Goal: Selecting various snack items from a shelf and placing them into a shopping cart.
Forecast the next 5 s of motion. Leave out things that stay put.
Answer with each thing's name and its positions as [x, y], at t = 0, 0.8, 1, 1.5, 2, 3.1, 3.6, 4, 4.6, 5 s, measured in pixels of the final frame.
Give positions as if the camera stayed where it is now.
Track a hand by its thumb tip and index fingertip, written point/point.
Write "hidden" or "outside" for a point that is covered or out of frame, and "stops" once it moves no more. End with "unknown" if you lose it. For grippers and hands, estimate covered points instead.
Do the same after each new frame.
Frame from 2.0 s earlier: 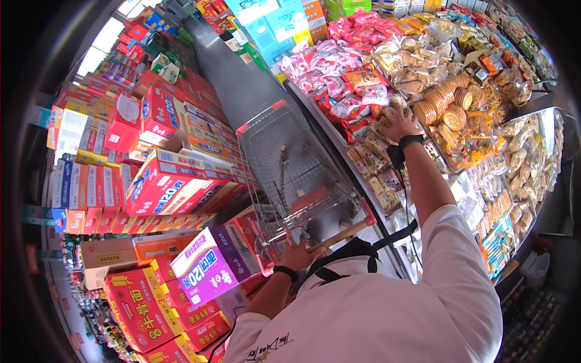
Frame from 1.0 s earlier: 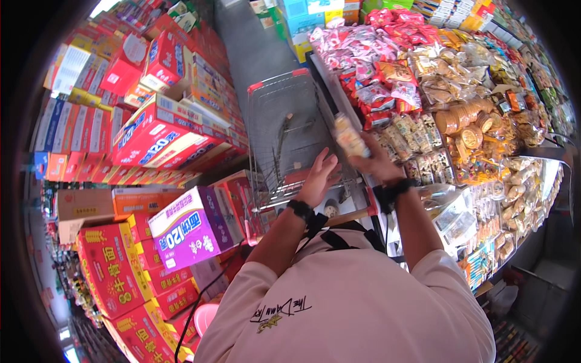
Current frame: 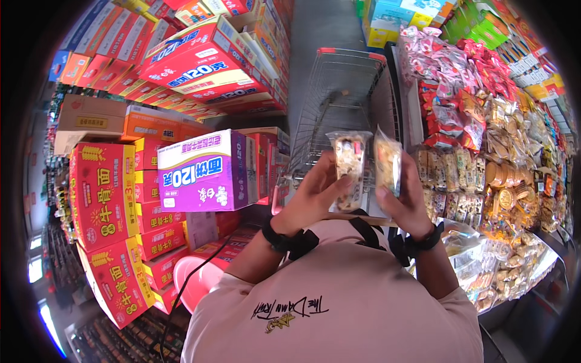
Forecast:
wrapped nougat bar with dark fruit pieces: [348, 169] [347, 168] [348, 163] [359, 165] [355, 168] [358, 164] [349, 168] [363, 175] [344, 174] [334, 148]
wrapped golden nougat bar: [388, 165] [374, 168] [372, 162] [349, 172] [346, 175] [347, 172] [339, 175] [355, 183] [356, 162] [369, 149]
left hand: [351, 174]/[354, 155] [366, 163]/[367, 152] [356, 160]/[361, 156] [377, 178]/[379, 161] [368, 191]/[368, 167] [369, 186]/[368, 159] [360, 187]/[360, 160] [367, 196]/[368, 170] [347, 161]/[358, 151] [336, 144]/[335, 140]
right hand: [381, 187]/[392, 147] [384, 181]/[398, 144] [365, 184]/[394, 139] unknown

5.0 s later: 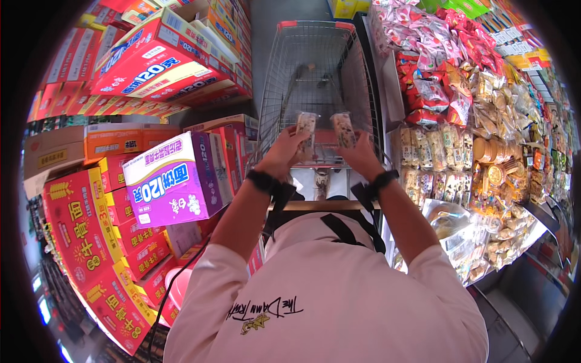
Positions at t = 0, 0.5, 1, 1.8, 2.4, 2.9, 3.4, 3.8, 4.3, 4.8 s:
wrapped nougat bar with dark fruit pieces: [305, 132] [291, 136] [293, 99] stops
wrapped golden nougat bar: [344, 131] [327, 142] [302, 122] [302, 122] [302, 122] [302, 122] [302, 122] [302, 122] [302, 122] hidden
wrapped nougat bar with white label: hidden hidden hidden [468, 140] [374, 180] [361, 200] [353, 192] [339, 191] [355, 218] [329, 193]
wrapped nougat bar with white label: hidden hidden hidden [462, 134] [364, 151] [349, 153] [338, 148] [372, 158] [371, 174] [381, 163]
left hand: [307, 132]/[306, 127] [309, 145]/[301, 133] [322, 158]/[327, 154] [344, 171]/[352, 162] [390, 203]/[386, 163] [374, 229]/[379, 184] [366, 220]/[372, 173] [357, 217]/[359, 180] [363, 232]/[359, 191] [351, 206]/[341, 173]
right hand: [337, 142]/[352, 132] [314, 160]/[321, 148] [433, 158]/[447, 151] [464, 138]/[465, 143] [409, 185]/[384, 165] [398, 211]/[370, 189] [390, 195]/[361, 170] [406, 202]/[396, 168] [392, 219]/[387, 184] [412, 197]/[407, 163]

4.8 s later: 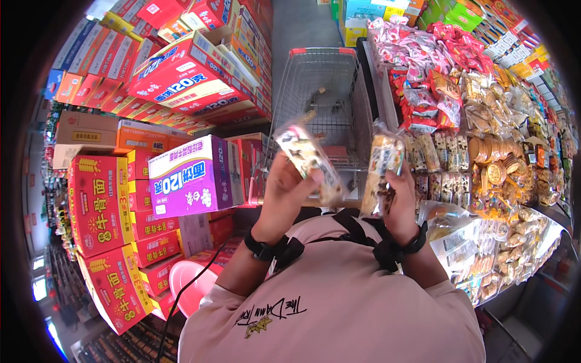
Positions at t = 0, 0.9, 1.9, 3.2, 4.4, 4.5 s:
wrapped nougat bar with white label: [308, 162] [299, 152] [293, 190] [312, 138] [334, 112] [334, 112]
wrapped nougat bar with white label: [383, 172] [418, 167] [407, 167] [311, 152] hidden hidden
left hand: [326, 173]/[319, 147] [306, 156]/[305, 140] [269, 206]/[305, 150] [309, 138]/[303, 140] [321, 170]/[321, 150] [341, 169]/[345, 149]
right hand: [387, 172]/[385, 147] [413, 174]/[407, 147] [403, 173]/[389, 144] [402, 200]/[399, 188] [424, 149]/[451, 127] [422, 151]/[451, 127]

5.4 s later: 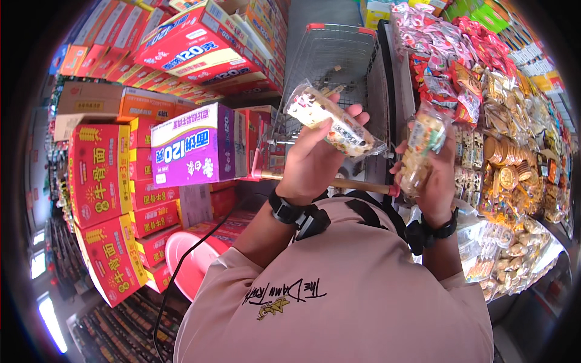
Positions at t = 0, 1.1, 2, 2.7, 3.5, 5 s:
wrapped fruit and nut nougat bar: [333, 122] [360, 137] [352, 144] [352, 134] [346, 128] [329, 123]
wrapped nougat bar with green marking: [421, 150] [397, 126] [392, 135] [393, 127] [380, 124] [435, 119]
left hand: [325, 115]/[339, 94] [365, 138]/[377, 126] [357, 147]/[373, 129] [361, 141]/[376, 119] [350, 131]/[367, 117] [343, 132]/[335, 150]
right hand: [431, 147]/[438, 113] [394, 143]/[413, 106] [389, 169]/[409, 125] [398, 160]/[423, 117] [384, 154]/[397, 119] [457, 142]/[455, 124]

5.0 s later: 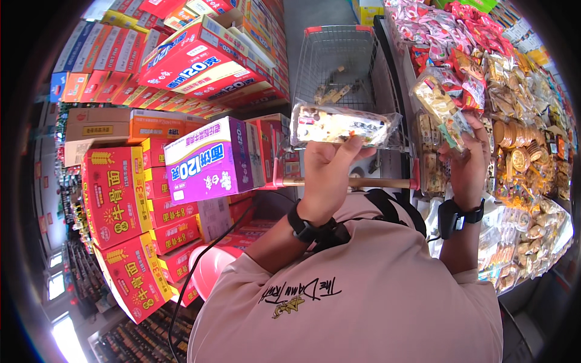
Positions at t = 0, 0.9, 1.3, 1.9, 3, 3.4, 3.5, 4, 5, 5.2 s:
wrapped fruit and nut nougat bar: [343, 127] [318, 125] hidden hidden hidden hidden hidden hidden hidden hidden
wrapped nougat bar with green marking: [443, 111] [336, 117] hidden hidden hidden hidden hidden hidden hidden hidden
wrapped pale yellow snack bar: hidden hidden hidden hidden [480, 162] [445, 144] [400, 153] [350, 162] [350, 155] [356, 158]
wrapped pale yellow snack bar: hidden hidden hidden hidden [488, 163] [468, 149] [428, 155] [368, 159] [366, 155] [376, 156]
wrapped pale yellow snack bar: hidden hidden hidden hidden hidden hidden hidden hidden [479, 138] [424, 148]
left hand: [357, 134]/[352, 153] [318, 122]/[321, 122] [323, 118]/[325, 119] [354, 152]/[356, 154] [354, 147]/[356, 147] [396, 174]/[406, 134] [395, 173]/[406, 135] [340, 144]/[374, 146] [340, 144]/[374, 132] [342, 136]/[381, 130]
right hand: [467, 131]/[463, 114] [349, 139]/[351, 131] [428, 163]/[428, 162] [488, 158]/[497, 155] [479, 165]/[486, 158] [446, 166]/[452, 127] [414, 176]/[419, 128] [462, 149]/[483, 145] [472, 141]/[485, 130] [420, 139]/[426, 131]

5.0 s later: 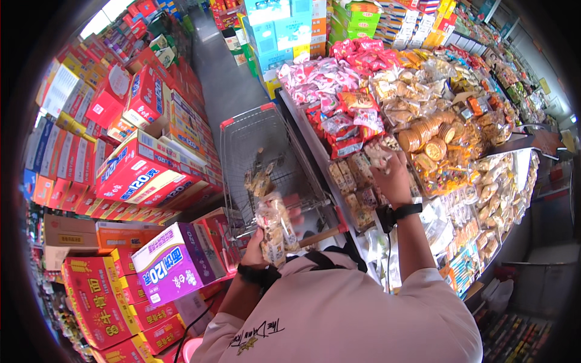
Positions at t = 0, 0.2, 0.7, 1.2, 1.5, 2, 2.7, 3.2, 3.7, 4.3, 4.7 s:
wrapped pale yellow snack bar: [270, 229] [276, 228] [246, 235] [246, 236] [255, 231] [263, 215] [264, 210] [291, 204] [304, 220] [215, 239] [189, 227]
wrapped pale yellow snack bar: [282, 223] [291, 221] [261, 227] [260, 228] [269, 224] [280, 212] [279, 212] [308, 207] [321, 220] [229, 231] [198, 219]
wrapped pale yellow snack bar: [379, 160] [327, 197] [275, 221] [275, 225] [286, 223] [296, 215] [294, 222] [323, 216] [339, 223] [248, 224] [210, 213]
wrapped purple snack bar: hidden hidden hidden [388, 175] [362, 173] [316, 210] [310, 234] [341, 230] [360, 223] [298, 195] [276, 182]
left hand: [256, 223]/[284, 202] [258, 216]/[290, 198] [228, 221]/[268, 203] [228, 224]/[265, 203] [235, 215]/[275, 200] [249, 197]/[282, 187] [257, 189]/[292, 195] [285, 184]/[320, 186] [289, 198]/[333, 196] [218, 219]/[246, 200] [172, 219]/[201, 196]
right hand: [375, 166]/[382, 150] [321, 191]/[325, 182] [367, 186]/[386, 173] [384, 173]/[393, 173] [359, 175]/[366, 160] [318, 205]/[320, 192] [315, 227]/[315, 222] [349, 226]/[342, 220] [371, 217]/[358, 215] [307, 180]/[289, 194] [269, 183]/[276, 183]

